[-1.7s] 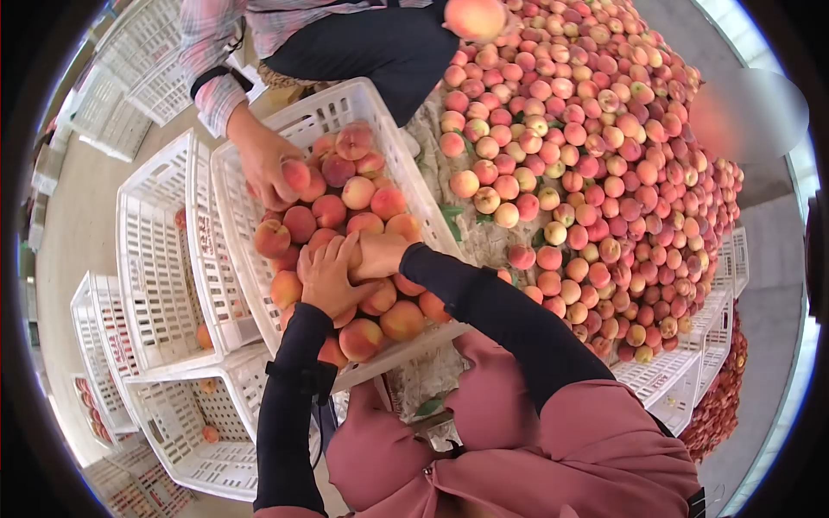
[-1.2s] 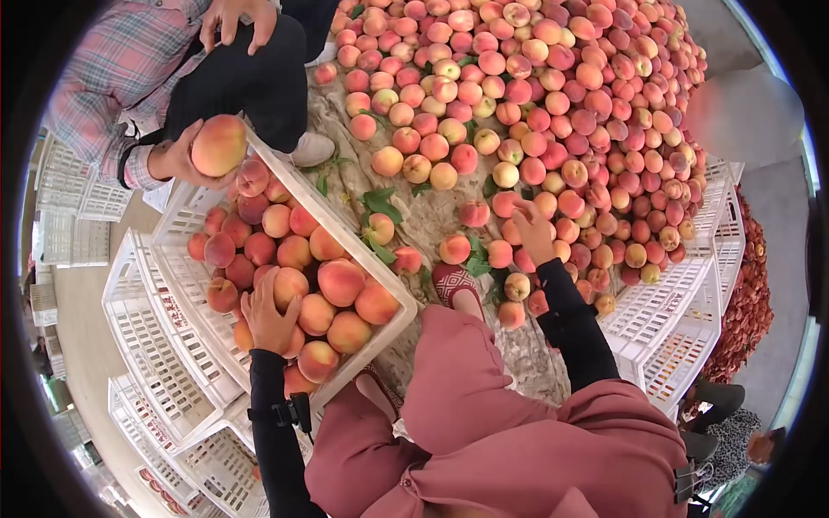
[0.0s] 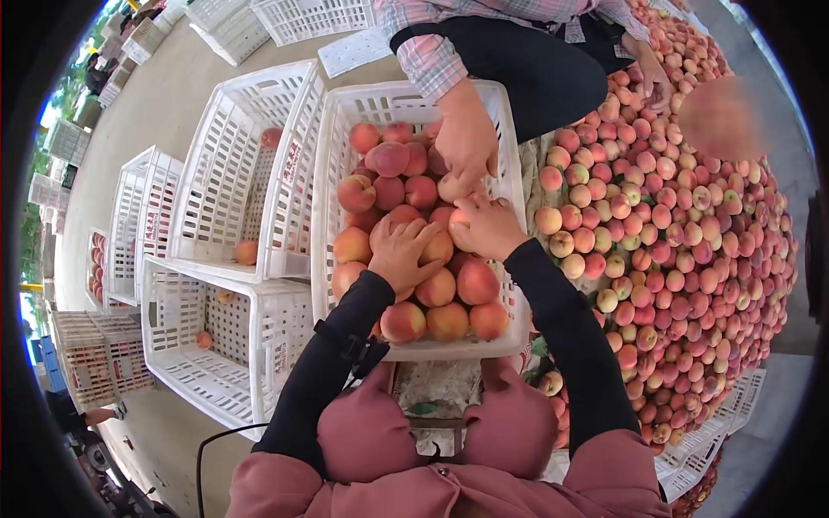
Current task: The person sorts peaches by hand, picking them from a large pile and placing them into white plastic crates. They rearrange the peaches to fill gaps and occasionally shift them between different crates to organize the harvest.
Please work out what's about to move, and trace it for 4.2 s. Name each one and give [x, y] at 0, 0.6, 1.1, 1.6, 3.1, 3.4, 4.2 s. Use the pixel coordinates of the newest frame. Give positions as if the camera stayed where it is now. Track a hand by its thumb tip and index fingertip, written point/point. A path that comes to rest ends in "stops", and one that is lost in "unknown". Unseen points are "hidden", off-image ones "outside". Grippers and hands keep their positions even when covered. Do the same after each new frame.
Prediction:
large yellow peach: [462, 225] [473, 242] hidden hidden hidden hidden hidden
left hand: [441, 264]/[440, 223] [453, 281]/[447, 229] [446, 275]/[442, 224] [432, 271]/[445, 225] [452, 282]/[457, 231] [455, 288]/[457, 246] [458, 288]/[464, 242]
right hand: [460, 222]/[465, 207] [458, 220]/[467, 216] [461, 221]/[468, 215] [460, 233]/[467, 209] [349, 187]/[354, 157] [360, 214]/[345, 184] [352, 212]/[367, 178]

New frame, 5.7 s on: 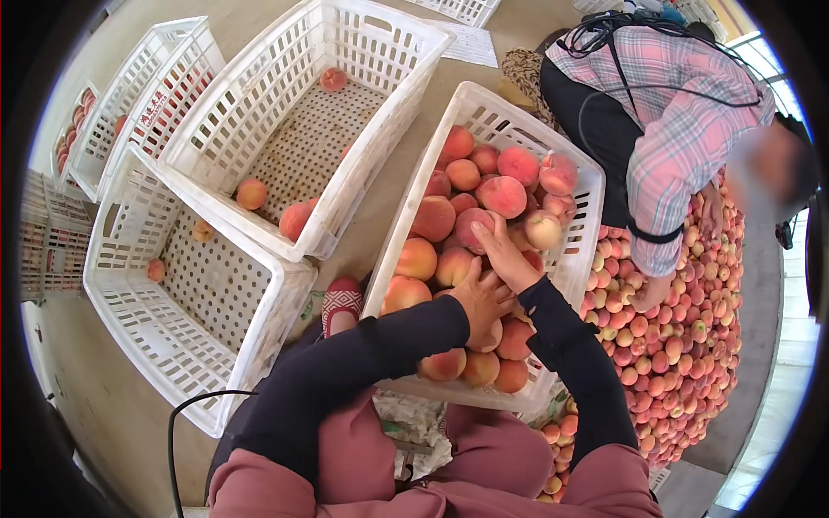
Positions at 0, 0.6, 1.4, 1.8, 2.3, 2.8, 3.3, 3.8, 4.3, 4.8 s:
pale pink and cream peach: [543, 229] [543, 229] [525, 213] [512, 252] stops
left hand: [493, 332]/[513, 300] [472, 256]/[493, 224] [486, 283]/[490, 223] [485, 284]/[492, 223] [496, 287]/[515, 229] [492, 288]/[515, 237] [489, 289]/[507, 237] unknown
right hand: [476, 224]/[483, 208] [519, 243]/[515, 241] [508, 225]/[523, 195] [508, 244]/[513, 223] [499, 266]/[519, 229] [544, 244]/[548, 220] [530, 244]/[539, 226] [542, 239]/[544, 228] [538, 257]/[541, 231] [535, 264]/[546, 241]

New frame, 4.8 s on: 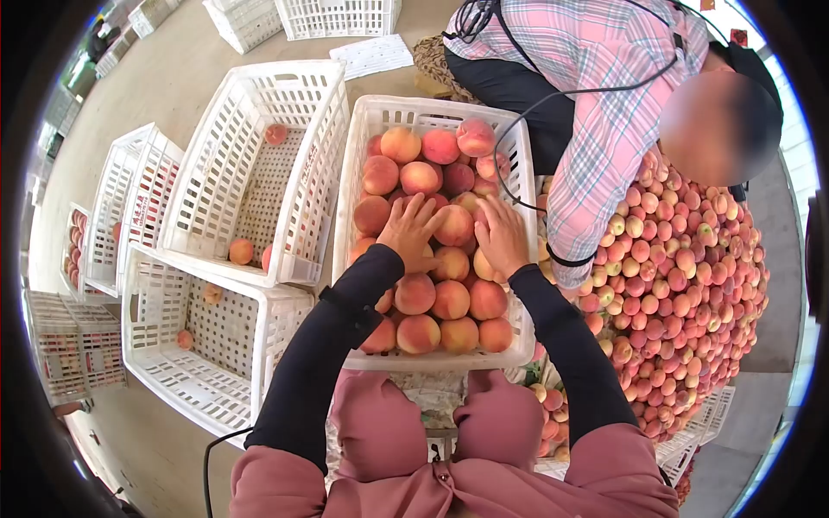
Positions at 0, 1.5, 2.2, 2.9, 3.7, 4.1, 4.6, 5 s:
large yellow peach: [488, 263] [457, 194] [439, 187] [439, 187] [441, 215] [451, 258] stops
yellow-orange peach: [449, 264] [449, 264] [447, 262] [481, 260] stops
left hand: [437, 260]/[445, 207] [426, 257]/[428, 216] stops
right hand: [477, 225]/[481, 201] [464, 177]/[461, 172] [447, 269]/[456, 234] [496, 281]/[485, 244] [430, 229]/[445, 192] [450, 277]/[460, 233] [460, 269]/[459, 236] [476, 232]/[478, 201]

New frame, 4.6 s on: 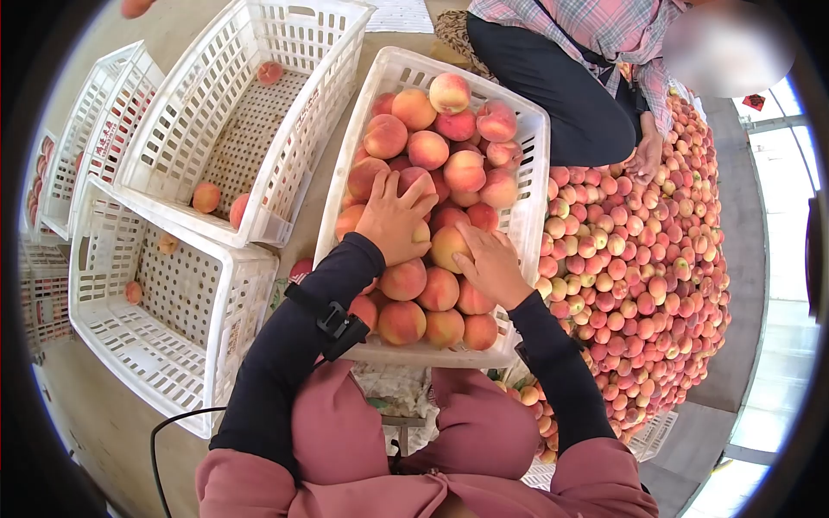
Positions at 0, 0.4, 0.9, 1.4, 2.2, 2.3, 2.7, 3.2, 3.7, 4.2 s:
large pink-red peach: [496, 122] [496, 122] [496, 122] [496, 122] [496, 122] [496, 122] [496, 122] [458, 201] stops
left hand: [426, 238]/[435, 196] [424, 237]/[435, 197] [425, 239]/[435, 196] [424, 240]/[432, 195] [425, 238]/[435, 195] [424, 238]/[435, 196] [424, 238]/[435, 195] [424, 240]/[433, 196] [425, 238]/[434, 192] [416, 213]/[426, 181]
right hand: [458, 257]/[462, 222] [484, 222]/[490, 189] [491, 195]/[492, 169] [494, 213]/[502, 208] [487, 223]/[497, 196] [487, 220]/[500, 192] [487, 231]/[501, 194] [457, 208]/[470, 175] [443, 218]/[456, 175] [440, 218]/[458, 177]

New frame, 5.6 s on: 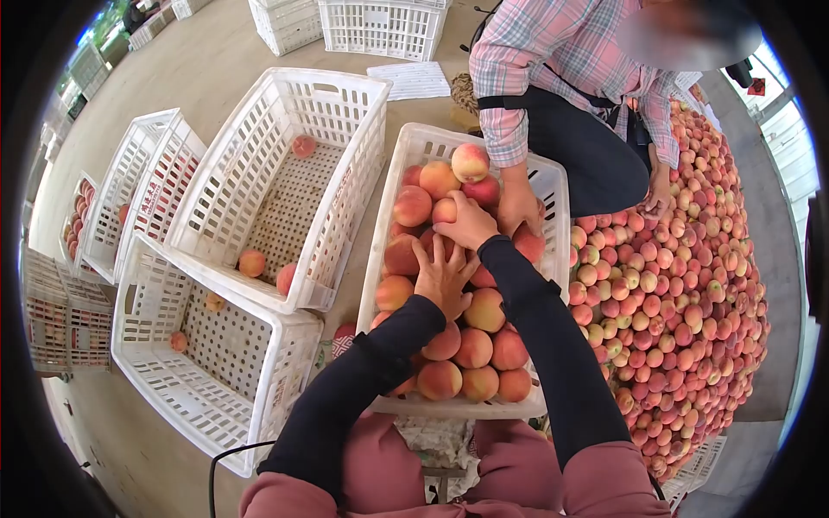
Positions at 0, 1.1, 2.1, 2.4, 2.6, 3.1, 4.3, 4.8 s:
small coral peach: [446, 212] [513, 323] [507, 335] stops
cream and red peach: [470, 163] [470, 163] [461, 169] [454, 191] [492, 223] [493, 232] hidden hidden
bright red peach: [482, 190] [482, 190] [482, 190] [482, 190] [482, 190] [482, 190] [454, 217] [449, 218]
right hand: [435, 225]/[449, 192] [517, 345]/[507, 303] [465, 148]/[477, 131] [448, 188]/[448, 173] [482, 230]/[482, 204] [483, 238]/[493, 214] [459, 230]/[468, 197] [444, 228]/[454, 196]

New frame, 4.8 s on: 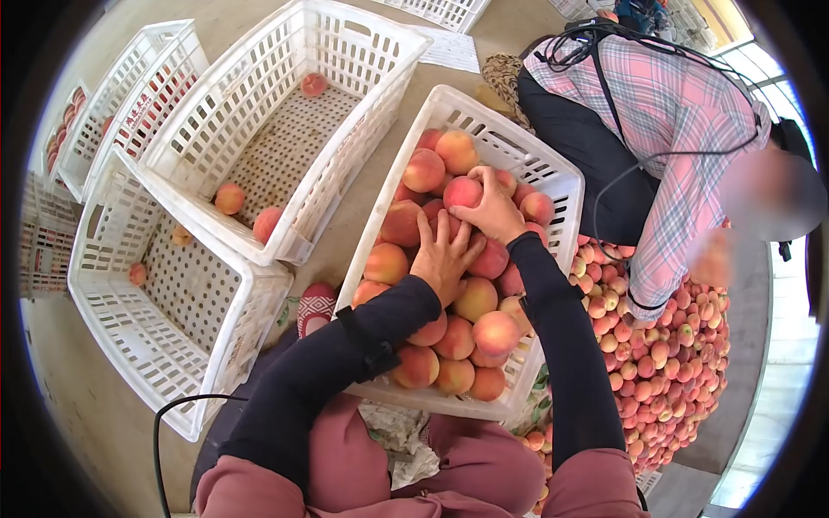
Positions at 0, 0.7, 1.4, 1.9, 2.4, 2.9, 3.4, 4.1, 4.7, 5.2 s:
orange peach: [456, 152] [456, 152] [456, 152] [456, 152] [456, 152] [453, 147] [445, 150] [439, 148] stops
left hand: [466, 282]/[482, 236] [454, 191]/[458, 171] [436, 182]/[436, 163] [427, 208]/[440, 173] [455, 228]/[467, 184] [456, 228]/[464, 182] [454, 230]/[461, 186] [456, 229]/[461, 185] [455, 228]/[464, 185] [458, 226]/[469, 183]
right hand: [452, 204]/[470, 174] [459, 207]/[471, 182] [462, 208]/[473, 180] [463, 207]/[473, 179] [471, 191]/[471, 175] [437, 158]/[465, 130] [454, 141]/[458, 148] [447, 150]/[463, 147] [497, 176]/[493, 155] [474, 353]/[481, 313]

